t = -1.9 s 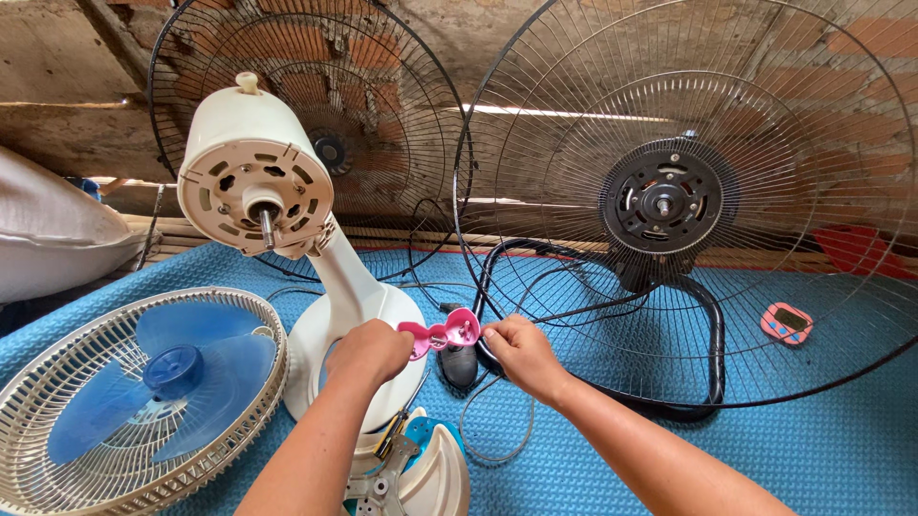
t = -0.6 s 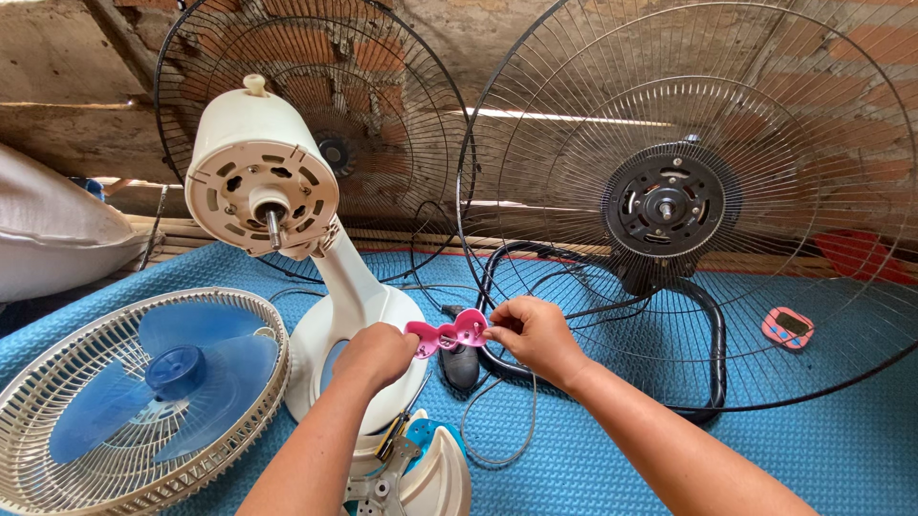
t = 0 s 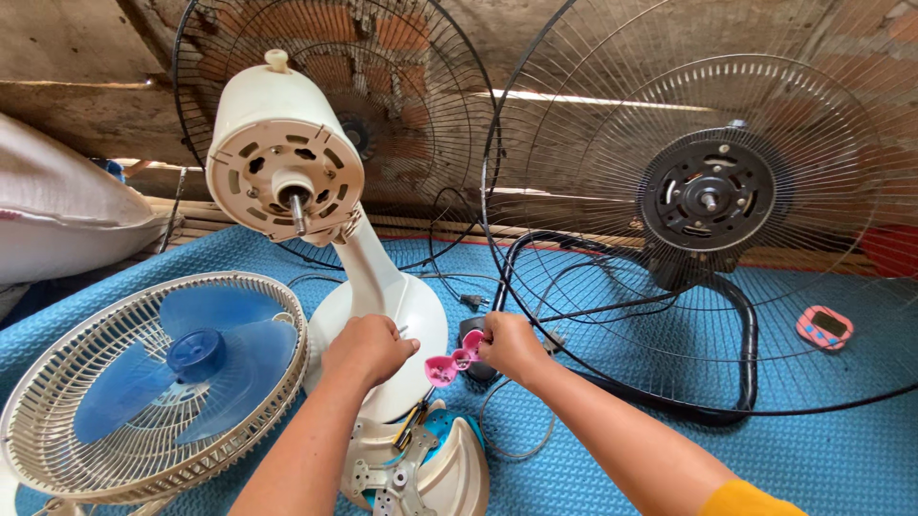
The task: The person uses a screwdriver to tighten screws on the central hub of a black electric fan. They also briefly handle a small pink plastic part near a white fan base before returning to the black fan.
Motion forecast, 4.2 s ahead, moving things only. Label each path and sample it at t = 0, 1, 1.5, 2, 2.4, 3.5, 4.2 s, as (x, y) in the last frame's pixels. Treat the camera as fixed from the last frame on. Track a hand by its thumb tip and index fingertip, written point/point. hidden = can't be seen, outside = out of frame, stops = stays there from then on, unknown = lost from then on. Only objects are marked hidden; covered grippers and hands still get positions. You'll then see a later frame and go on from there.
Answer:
small pink plastic container: (456, 360) (447, 377) (488, 373) stops
screwdriver with blue and white handle: hidden (410, 311) (461, 255) (608, 264) (629, 282) (484, 223) (499, 241)
left hand: (416, 346)/(396, 345) (409, 325)/(405, 325) (466, 276)/(459, 275) (592, 299)/(590, 291) (615, 311)/(610, 304) (494, 269)/(479, 259) (499, 288)/(483, 274)
right hand: (480, 344)/(488, 336) (455, 342)/(455, 337) (592, 286)/(591, 278) (697, 277)/(692, 273) (719, 271)/(712, 265) (688, 257)/(693, 254) (679, 259)/(680, 255)

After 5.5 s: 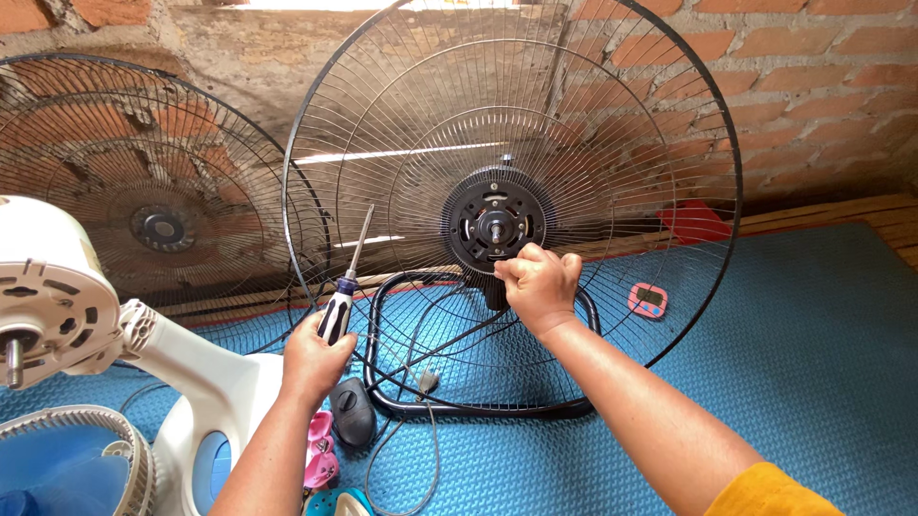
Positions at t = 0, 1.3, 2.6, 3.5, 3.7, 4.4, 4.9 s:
screwdriver with blue and white handle: (344, 288) (355, 291) (446, 319) (477, 305) (480, 307) (509, 331) (490, 329)
left hand: (354, 336)/(340, 323) (361, 341)/(344, 319) (435, 369)/(429, 327) (468, 344)/(443, 311) (470, 353)/(458, 321) (485, 357)/(499, 308) (501, 340)/(471, 333)
right hand: (497, 272)/(497, 274) (504, 270)/(506, 273) (500, 268)/(498, 266) (505, 269)/(500, 266) (510, 267)/(503, 263) (486, 330)/(481, 305) (492, 333)/(478, 305)

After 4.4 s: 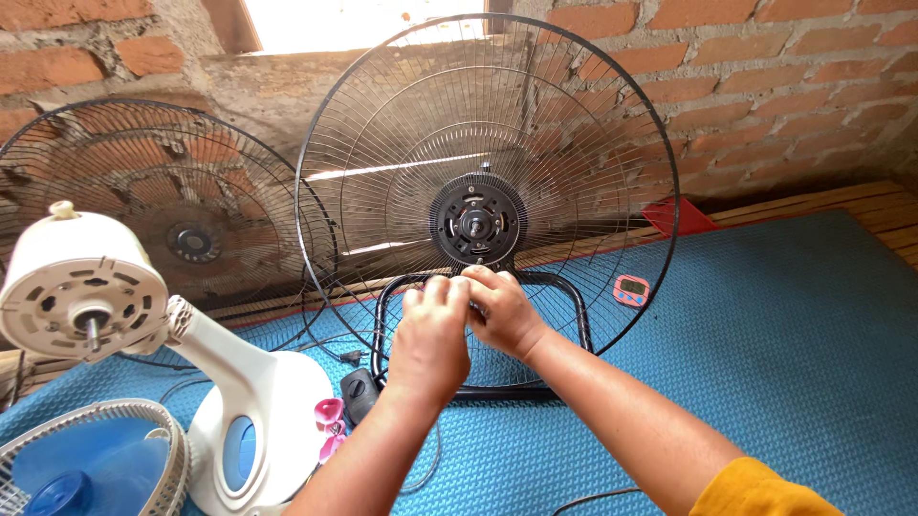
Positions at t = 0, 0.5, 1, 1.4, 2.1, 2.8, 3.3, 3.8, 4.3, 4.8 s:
screwdriver with blue and white handle: (472, 302) (458, 303) (471, 297) (462, 298) (471, 282) (467, 284) (478, 293) (468, 287) (466, 285) (467, 276)
left hand: (454, 324)/(463, 284) (466, 311)/(445, 308) (475, 323)/(464, 300) (477, 301)/(459, 287) (470, 295)/(467, 302) (463, 278)/(472, 289) (463, 301)/(455, 293) (464, 287)/(463, 301) (487, 289)/(460, 272) (464, 288)/(451, 285)
right hand: (461, 307)/(455, 286) (466, 310)/(452, 286) (477, 301)/(464, 265) (471, 298)/(456, 274) (494, 270)/(493, 246) (473, 281)/(466, 269) (461, 302)/(446, 267) (463, 291)/(450, 270) (469, 284)/(453, 269) (483, 288)/(479, 245)

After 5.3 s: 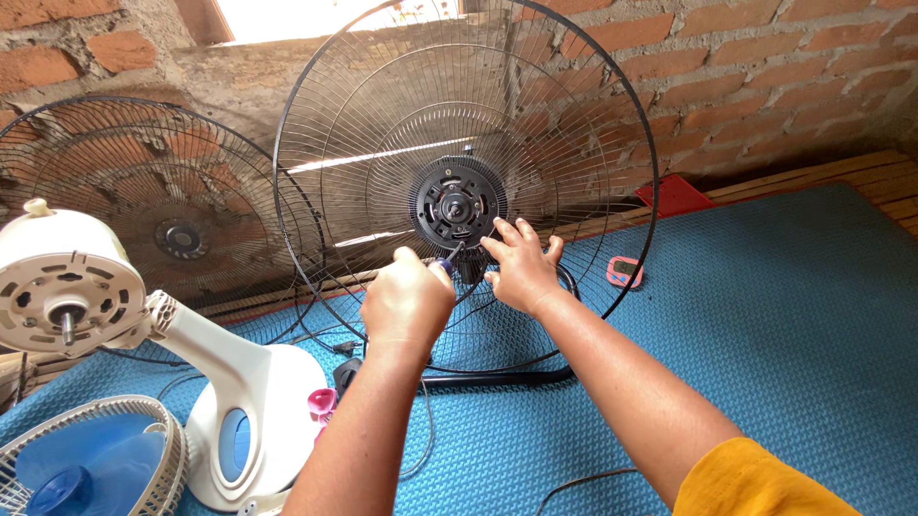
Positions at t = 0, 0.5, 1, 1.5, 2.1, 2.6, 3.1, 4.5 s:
screwdriver with blue and white handle: (445, 265) (442, 263) (443, 261) (442, 264) (447, 265) (429, 281) (438, 269) (436, 267)
left hand: (436, 263)/(408, 271) (461, 265)/(416, 265) (440, 273)/(417, 258) (461, 260)/(415, 266) (439, 274)/(426, 245) (411, 240)/(433, 286) (435, 287)/(423, 272) (431, 275)/(412, 281)
right hand: (490, 280)/(484, 242) (491, 282)/(486, 248) (491, 285)/(485, 253) (493, 285)/(487, 254) (451, 279)/(437, 250) (437, 284)/(429, 261) (489, 269)/(487, 233) (502, 278)/(496, 250)

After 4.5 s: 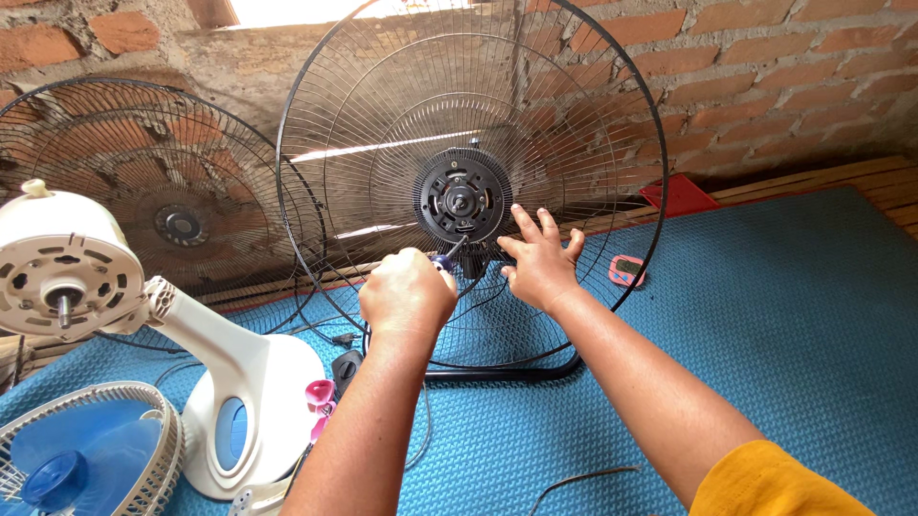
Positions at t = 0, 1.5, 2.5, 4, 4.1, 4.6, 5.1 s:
left hand: (436, 270)/(417, 275) (449, 259)/(419, 251) (460, 285)/(440, 266) (436, 265)/(410, 243) (436, 257)/(421, 238) (451, 266)/(419, 246) (455, 253)/(426, 251)
right hand: (507, 275)/(501, 246) (505, 275)/(500, 246) (499, 275)/(495, 247) (468, 273)/(466, 234) (474, 268)/(475, 231) (496, 266)/(499, 236) (494, 270)/(498, 242)

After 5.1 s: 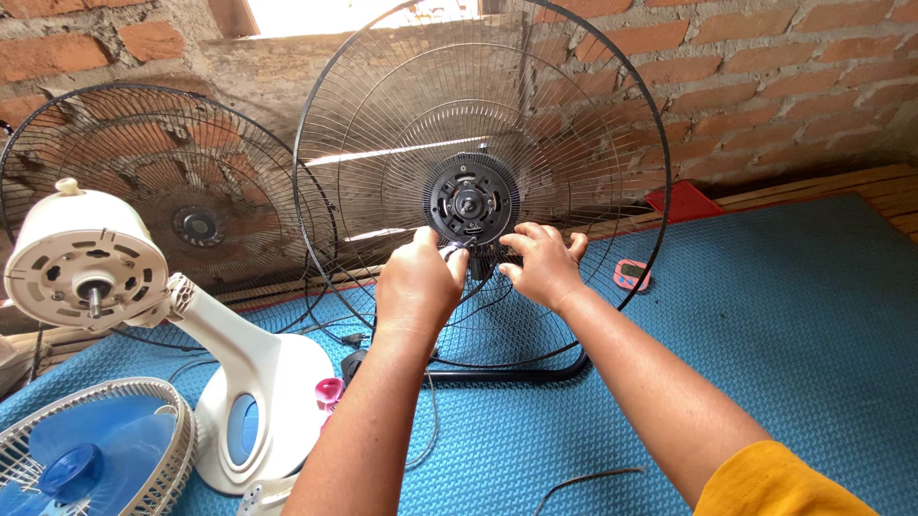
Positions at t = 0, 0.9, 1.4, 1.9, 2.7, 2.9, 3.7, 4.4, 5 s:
left hand: (464, 253)/(435, 251) (455, 256)/(424, 263) (451, 271)/(440, 259) (445, 267)/(454, 265) (463, 266)/(443, 264) (447, 266)/(448, 263) (477, 281)/(458, 241) (456, 256)/(429, 253) (448, 263)/(452, 253)
right hand: (501, 271)/(504, 244) (494, 274)/(494, 247) (497, 277)/(496, 250) (495, 278)/(495, 252) (498, 278)/(498, 254) (497, 279)/(496, 253) (466, 274)/(454, 253) (487, 275)/(488, 228) (496, 276)/(498, 237)

